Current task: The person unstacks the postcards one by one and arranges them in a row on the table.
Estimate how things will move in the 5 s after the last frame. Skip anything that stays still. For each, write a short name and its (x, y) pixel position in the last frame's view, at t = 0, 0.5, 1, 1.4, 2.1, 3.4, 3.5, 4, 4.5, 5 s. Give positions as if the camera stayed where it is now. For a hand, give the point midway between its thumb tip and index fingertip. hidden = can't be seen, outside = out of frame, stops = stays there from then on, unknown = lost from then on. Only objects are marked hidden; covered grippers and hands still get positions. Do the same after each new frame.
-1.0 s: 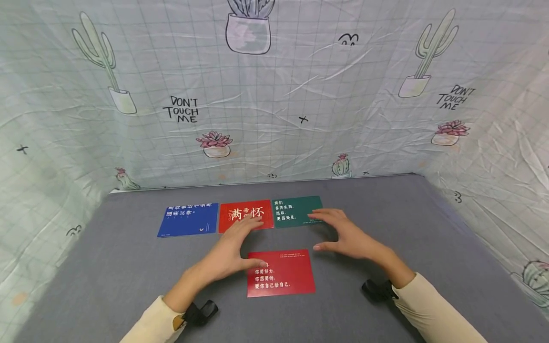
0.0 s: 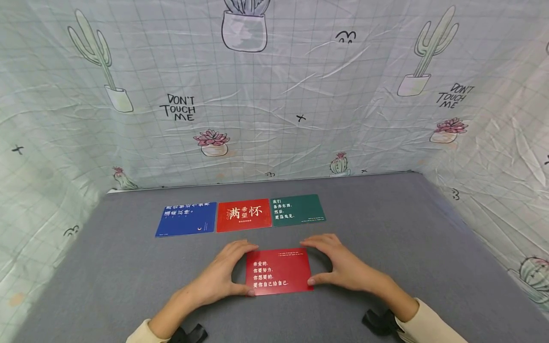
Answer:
dark red postcard with four lines of white text: (280, 272) (280, 272) (279, 270) (279, 269) (284, 259) (307, 230) (309, 228) (318, 221) (332, 213) (342, 207)
left hand: (255, 270) (256, 272) (256, 271) (260, 272) (263, 264) (285, 236) (286, 234) (294, 229) (308, 219) (319, 213)
right hand: (302, 264) (300, 266) (298, 267) (297, 266) (301, 263) (325, 234) (327, 232) (337, 224) (350, 215) (358, 209)

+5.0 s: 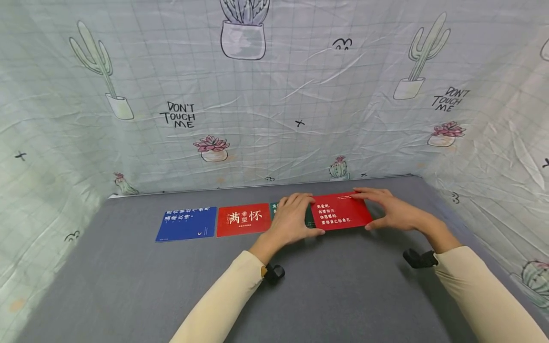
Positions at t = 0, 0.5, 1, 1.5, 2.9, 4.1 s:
left hand: (318, 217) (324, 215) (329, 213) (330, 214) (330, 215) (328, 210)

